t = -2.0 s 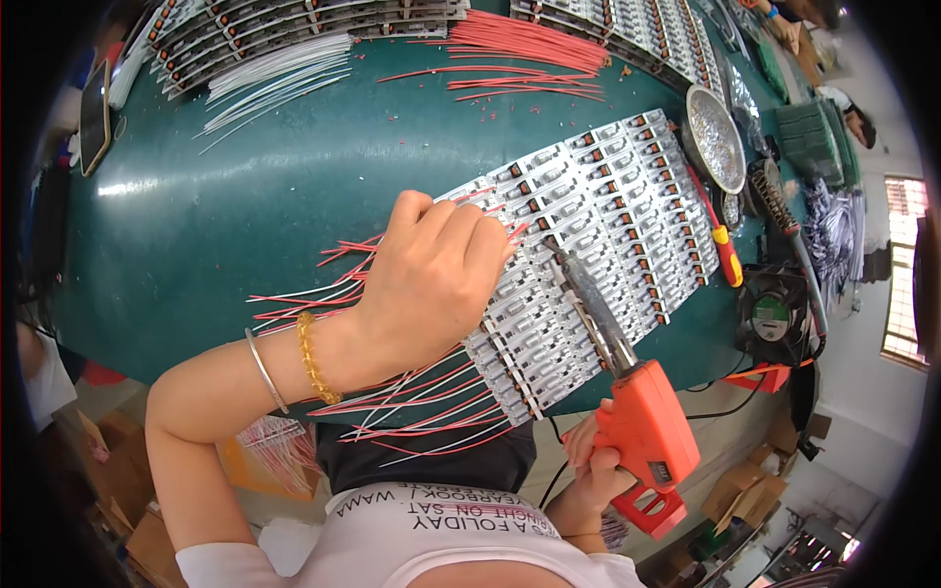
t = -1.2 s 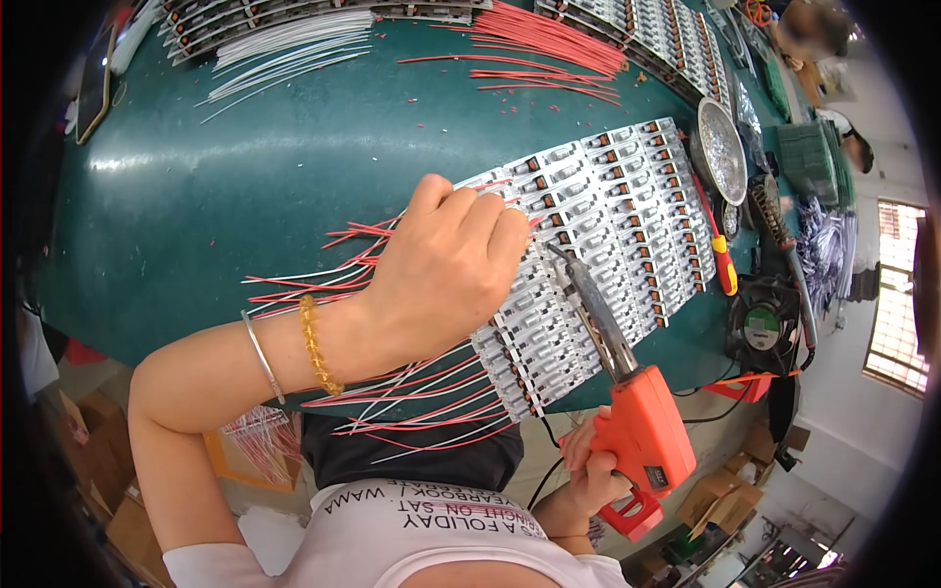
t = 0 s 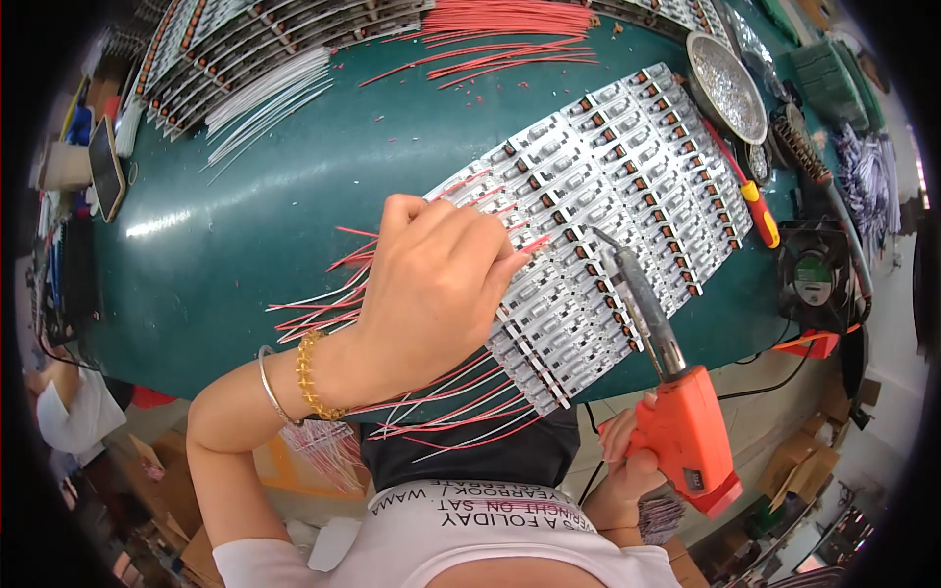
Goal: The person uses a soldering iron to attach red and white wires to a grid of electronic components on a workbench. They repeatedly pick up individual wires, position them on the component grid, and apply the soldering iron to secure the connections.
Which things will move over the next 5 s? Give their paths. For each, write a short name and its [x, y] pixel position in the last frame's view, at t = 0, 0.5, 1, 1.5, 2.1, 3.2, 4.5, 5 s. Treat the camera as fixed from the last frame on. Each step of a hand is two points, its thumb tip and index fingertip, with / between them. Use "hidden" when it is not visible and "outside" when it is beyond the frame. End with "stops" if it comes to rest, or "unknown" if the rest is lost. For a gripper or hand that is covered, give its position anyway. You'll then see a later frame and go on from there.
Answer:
orange soldering gun: [682, 403] [660, 403] [671, 409] [662, 391] [675, 399] [658, 407] [665, 422] [681, 431]
bunch of red wires: [522, 251] [524, 251] [528, 249] [528, 246] [532, 244] [539, 268] [542, 284] [545, 285]
left hand: [511, 260]/[496, 267] [506, 259]/[495, 272] [507, 260]/[498, 269] [509, 258]/[500, 264] [512, 260]/[501, 266] [520, 276]/[509, 293] [527, 288]/[520, 301] [533, 288]/[523, 299]
right hand: [640, 463]/[643, 394] [600, 447]/[600, 447] [605, 437]/[603, 428] [622, 453]/[631, 385] [629, 453]/[636, 395] [602, 448]/[602, 446] [609, 460]/[607, 452] [625, 473]/[626, 437]

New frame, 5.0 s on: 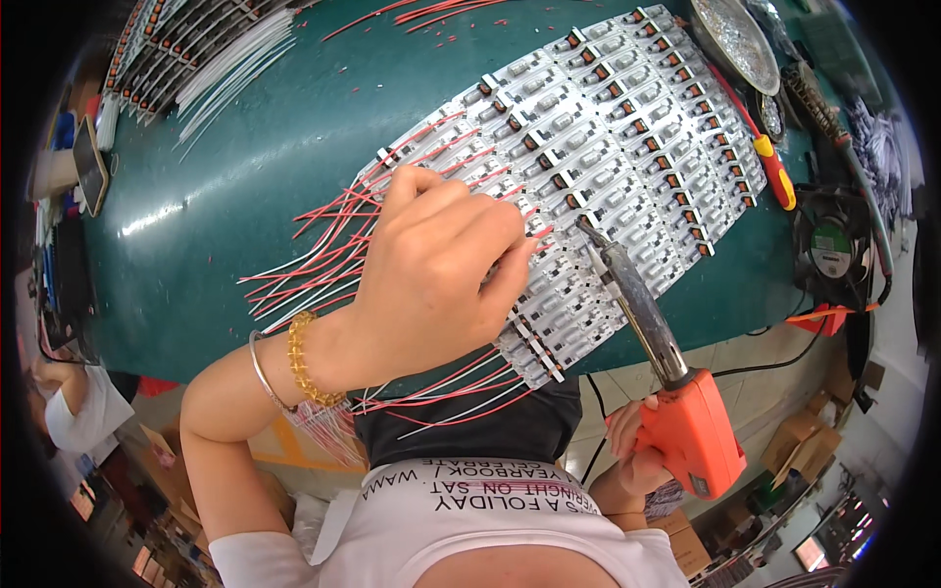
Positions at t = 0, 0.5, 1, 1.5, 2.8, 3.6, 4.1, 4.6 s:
orange soldering gun: [688, 406] [681, 411] [665, 406] [674, 411] [673, 421] [701, 387] [719, 383] [722, 380]
bunch of red wires: [532, 240] [515, 260] [537, 263] [545, 257] [560, 267] hidden hidden hidden
bunch of red wires: [448, 9] [448, 9] [448, 9] [448, 9] [448, 9] [448, 9] outside outside
left hand: [518, 243]/[507, 256] [514, 257]/[506, 266] [528, 260]/[519, 274] [535, 260]/[525, 273] [537, 272]/[540, 270] [463, 7]/outside outside [484, 22]/outside
right hand: [627, 452]/[628, 410] [627, 447]/[613, 439] [602, 444]/[604, 441] [614, 452]/[611, 429] [608, 434]/[613, 431] [673, 422]/[672, 370] [682, 434]/[680, 367] [683, 430]/[683, 366]

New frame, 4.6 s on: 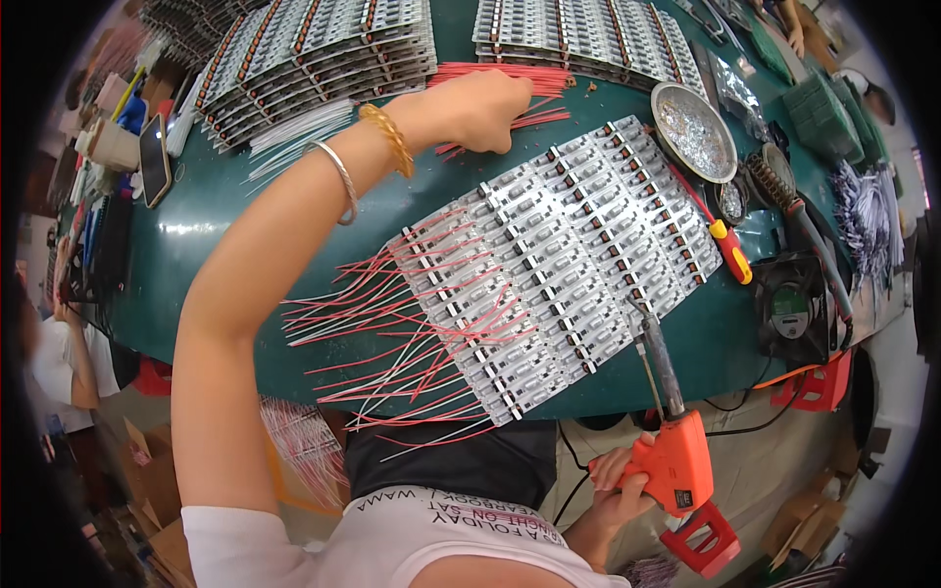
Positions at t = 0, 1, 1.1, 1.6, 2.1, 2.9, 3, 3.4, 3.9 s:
orange soldering gun: [679, 438] [694, 432] [698, 434] [691, 462] [649, 482] [651, 479] [650, 477] [650, 489] [648, 497]
bunch of red wires: [515, 121] [471, 107] [482, 106] [486, 307] [468, 360] [476, 359] [474, 360] [478, 372] [478, 370]
left hand: [492, 134]/[508, 107] [468, 78]/[457, 74] [468, 72]/[459, 66] [496, 274]/[494, 270] [514, 350]/[509, 353] [518, 347]/[514, 350] [515, 347]/[512, 350] [522, 359]/[522, 362] [523, 360]/[524, 363]
right hand: [639, 482]/[643, 428] [660, 473]/[658, 424] [662, 473]/[661, 425] [654, 515]/[653, 443] [610, 534]/[602, 496] [611, 525]/[596, 506] [612, 528]/[607, 477] [611, 544]/[612, 474] [591, 516]/[587, 518]

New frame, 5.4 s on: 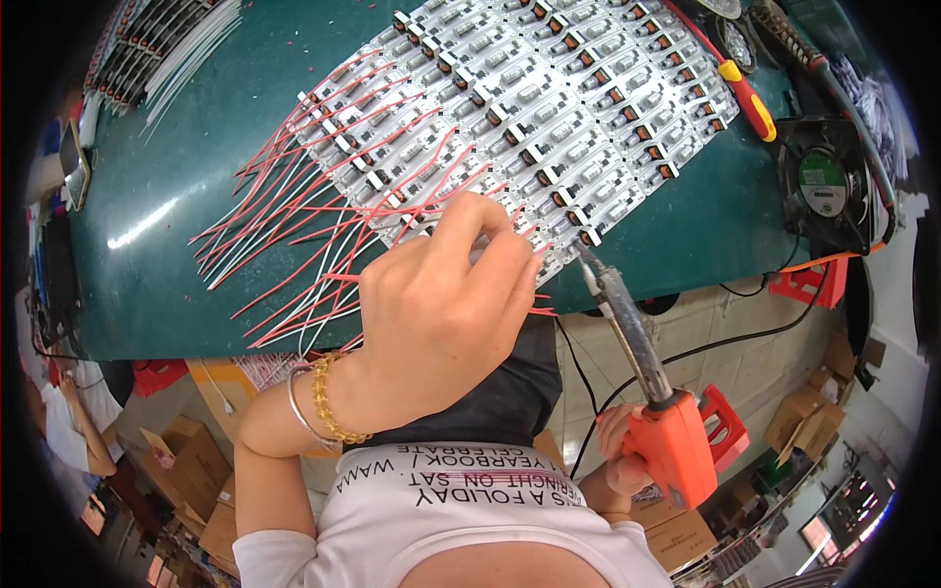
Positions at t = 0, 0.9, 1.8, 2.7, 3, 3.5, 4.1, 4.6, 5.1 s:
orange soldering gun: [670, 423] [675, 427] [673, 422] [725, 331] [747, 303] [745, 308] [742, 322] [756, 289] [654, 173]
bunch of red wires: [441, 294] [459, 302] [456, 300] outside hidden hidden hidden hidden hidden
bunch of white wires: hidden hidden hidden [174, 75] [174, 75] [210, 44] [196, 68] [300, 89] [309, 98]
left hand: [514, 262]/[507, 263] [520, 276]/[517, 276] [517, 274]/[517, 276] outside [219, 66]/[220, 36] [204, 70]/[212, 52] [185, 52]/[187, 48] [334, 57]/[322, 64] [355, 74]/[335, 84]
right hand: [608, 439]/[604, 435] [630, 488]/[629, 405] [631, 480]/[627, 417] [693, 394]/[687, 316] [713, 357]/[711, 289] [701, 365]/[708, 293] [696, 378]/[700, 303] [685, 402]/[680, 275] [619, 306]/[614, 225]

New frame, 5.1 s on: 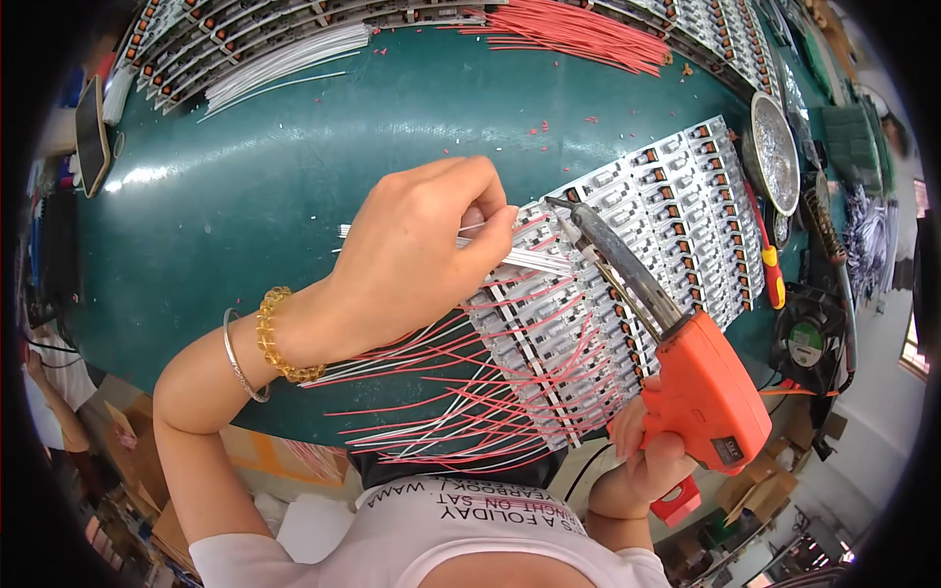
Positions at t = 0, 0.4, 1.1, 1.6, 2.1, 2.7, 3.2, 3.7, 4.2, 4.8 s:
orange soldering gun: [698, 353] [695, 364] [718, 402] [694, 385] [710, 398] [700, 411] [683, 403] [689, 414] [673, 415] [689, 431]
bunch of white wires: [478, 248] [473, 249] [488, 243] [476, 260] [475, 259] [488, 274] [490, 276] [494, 285] [502, 295] [507, 296]
left hand: [506, 215]/[482, 216] [502, 214]/[481, 218] [507, 233]/[495, 227] [500, 245]/[487, 246] [498, 244]/[485, 245] [509, 260]/[508, 256] [505, 258]/[502, 257] [515, 267]/[516, 260] [515, 276]/[510, 279] [519, 277]/[517, 278]
right hand: [663, 446]/[656, 370] [661, 454]/[657, 375] [669, 479]/[679, 394] [660, 468]/[657, 394] [657, 470]/[670, 398] [649, 475]/[663, 403] [626, 466]/[645, 410] [650, 481]/[660, 402] [625, 463]/[619, 427] [644, 491]/[650, 413]

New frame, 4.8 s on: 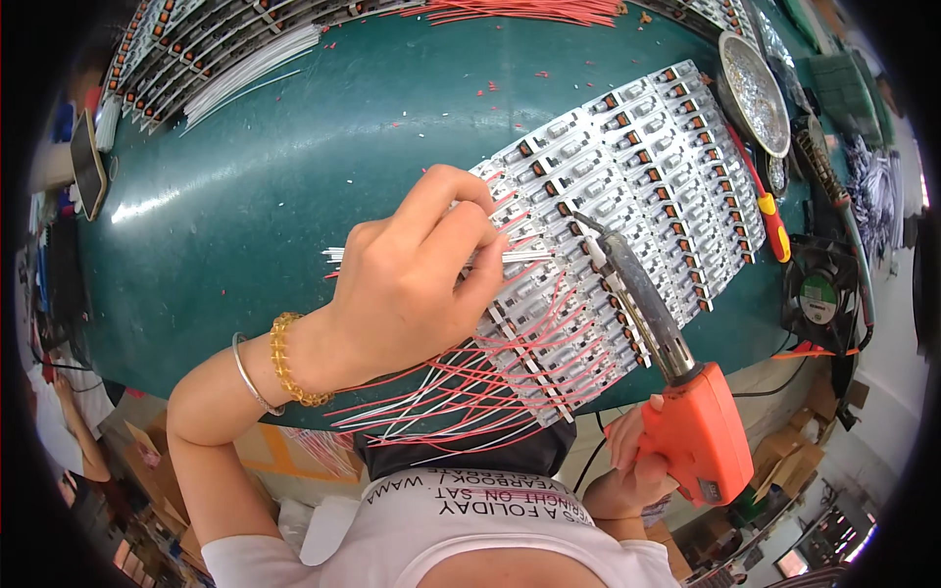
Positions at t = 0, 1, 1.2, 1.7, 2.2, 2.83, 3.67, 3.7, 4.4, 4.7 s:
orange soldering gun: [695, 400] [682, 406] [686, 406] [672, 414] [685, 419] [681, 425] [686, 431] [688, 430] [670, 430] [666, 426]
bunch of white wires: [463, 257] [451, 272] [451, 271] [471, 283] [455, 284] [464, 271] [281, 233] [253, 220] [441, 249] [436, 248]
left hand: [484, 242]/[479, 242] [494, 257]/[485, 262] [494, 254]/[485, 260] [502, 268]/[495, 270] [503, 271]/[496, 275] [502, 253]/[510, 247] [309, 229]/[310, 221] [271, 237]/[273, 227] [523, 287]/[522, 294] [522, 289]/[521, 295]
right hand: [648, 469]/[653, 384] [621, 459]/[635, 405] [628, 461]/[632, 407] [610, 447]/[615, 425] [630, 464]/[630, 418] [646, 486]/[649, 405] [643, 486]/[647, 406] [644, 488]/[648, 407] [631, 484]/[622, 438] [613, 477]/[614, 432]

